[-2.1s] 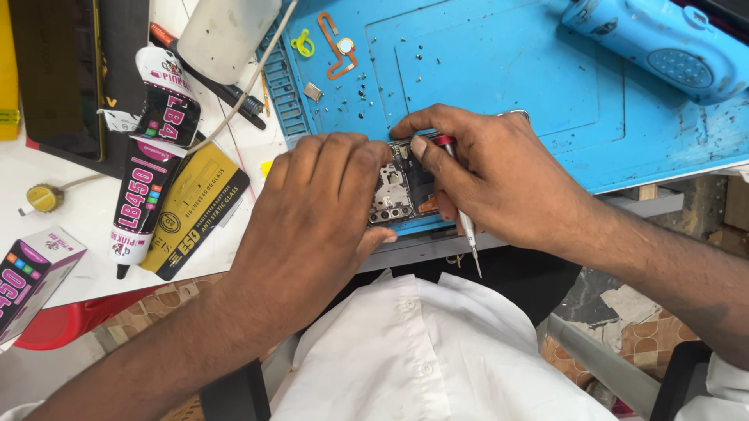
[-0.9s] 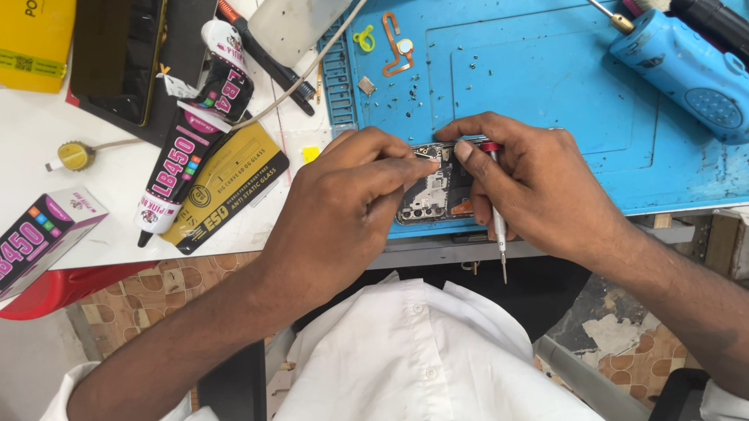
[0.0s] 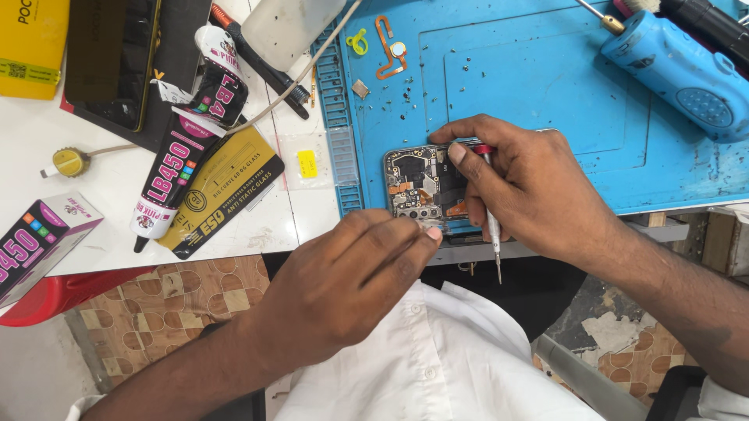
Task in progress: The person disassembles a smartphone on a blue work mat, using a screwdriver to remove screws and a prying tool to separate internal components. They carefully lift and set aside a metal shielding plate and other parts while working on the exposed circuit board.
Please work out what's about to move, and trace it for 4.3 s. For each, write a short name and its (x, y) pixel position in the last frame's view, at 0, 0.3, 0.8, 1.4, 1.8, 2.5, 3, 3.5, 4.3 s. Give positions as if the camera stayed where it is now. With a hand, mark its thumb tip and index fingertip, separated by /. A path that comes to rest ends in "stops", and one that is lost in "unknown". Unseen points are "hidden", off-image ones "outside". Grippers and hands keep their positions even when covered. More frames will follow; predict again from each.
silver screwdriver with red cap: (491, 216) (493, 215) (496, 214) (497, 216) (494, 217) (480, 163) (481, 164) (466, 157) hidden
black and silver shielding plate: (424, 227) (423, 229) (424, 245) (418, 189) (423, 191) (428, 188) (428, 189) (428, 187) (432, 259)
left hand: (403, 274)/(428, 230) (406, 277)/(428, 239) (416, 286)/(433, 260) (399, 171)/(421, 152) (407, 174)/(416, 141) (414, 236)/(408, 136) (412, 238)/(407, 140) (417, 237)/(403, 135) (399, 232)/(410, 186)
right hand: (452, 156)/(436, 136) (461, 157)/(437, 138) (463, 157)/(441, 151) (464, 161)/(443, 152) (444, 188)/(444, 167) (429, 175)/(442, 184) (428, 178)/(437, 183) (426, 175)/(430, 132) (461, 274)/(457, 261)

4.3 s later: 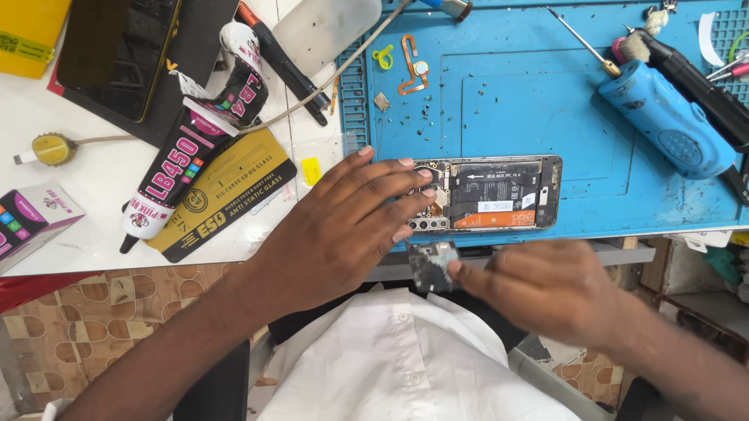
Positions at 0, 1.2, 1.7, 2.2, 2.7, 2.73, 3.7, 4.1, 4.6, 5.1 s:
silver screwdriver with red cap: hidden hidden (633, 126) (607, 66) (623, 125) (629, 126) (675, 152) (668, 149) (682, 150) (617, 158)
black and silver shielding plate: (433, 267) (410, 317) (538, 111) (537, 67) (524, 62) stops
left hand: (411, 239)/(426, 194) (402, 242)/(423, 180) (415, 248)/(408, 219) (416, 240)/(408, 219) (409, 244)/(400, 222) (407, 244)/(398, 220) (358, 221)/(338, 220) (362, 208)/(338, 196) (356, 211)/(342, 187) (395, 258)/(387, 207)
right hand: (466, 282)/(464, 270) (432, 337)/(430, 333) (577, 116)/(583, 113) (566, 52)/(583, 44) (622, 59)/(623, 41) (636, 63)/(634, 43) (647, 141)/(650, 140) (628, 139)/(643, 126) (642, 135)/(647, 130) (613, 144)/(606, 130)

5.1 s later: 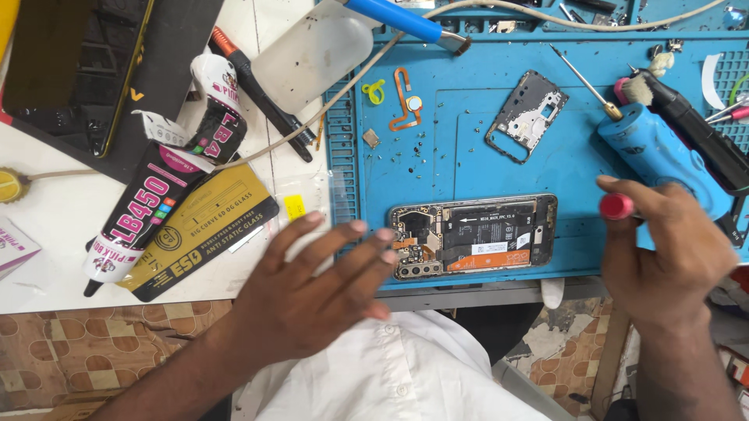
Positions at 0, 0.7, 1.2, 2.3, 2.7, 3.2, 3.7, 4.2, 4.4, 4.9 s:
opened smartphone: (472, 237) (472, 234) (469, 234) (464, 223) (459, 224) (463, 222) (489, 226) (432, 371) (417, 353) (417, 362)
silver screwdriver with red cap: (620, 208) (577, 203) (553, 212) (613, 250) (587, 219) (606, 180) (638, 194) stops
small black phone speaker cover: (543, 230) (543, 230) (543, 230) (543, 230) (543, 230) (543, 230) (547, 242) (505, 317) (471, 310) (470, 317)
left hand: (390, 315)/(382, 261) (406, 305)/(425, 251) (383, 270)/(417, 233) (480, 272)/(512, 230) (470, 270)/(513, 230) (480, 282)/(517, 195) (520, 285)/(513, 222) (427, 332)/(511, 339) (389, 301)/(491, 321) (373, 326)/(487, 338)
right hand: (619, 196)/(613, 183) (586, 202)/(578, 179) (562, 222)/(559, 198) (618, 249)/(610, 228) (571, 229)/(577, 210) (597, 201)/(623, 167) (564, 258)/(560, 226) (525, 345)/(505, 307) (480, 346)/(474, 306) (456, 359)/(457, 316)

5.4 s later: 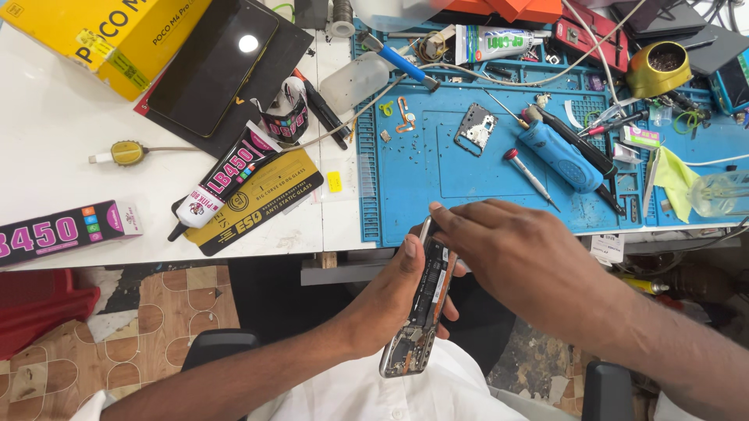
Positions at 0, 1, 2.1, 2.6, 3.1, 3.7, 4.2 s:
opened smartphone: (419, 295) (418, 294) (416, 289) (419, 299) (425, 304) (443, 307) (442, 314)
small black phone speaker cover: (439, 229) hidden (431, 215) (447, 225) (456, 232) (470, 304) (471, 308)
left hand: (409, 241)/(454, 265) (403, 232)/(455, 271) (386, 211)/(459, 253) (389, 227)/(464, 262) (394, 238)/(471, 265) (461, 327)/(480, 273) (459, 333)/(478, 277)
right hand: (456, 257)/(440, 214) (452, 252)/(439, 210) (445, 225)/(434, 201) (460, 225)/(443, 205) (477, 226)/(463, 210) (480, 305)/(486, 264) (482, 318)/(487, 271)

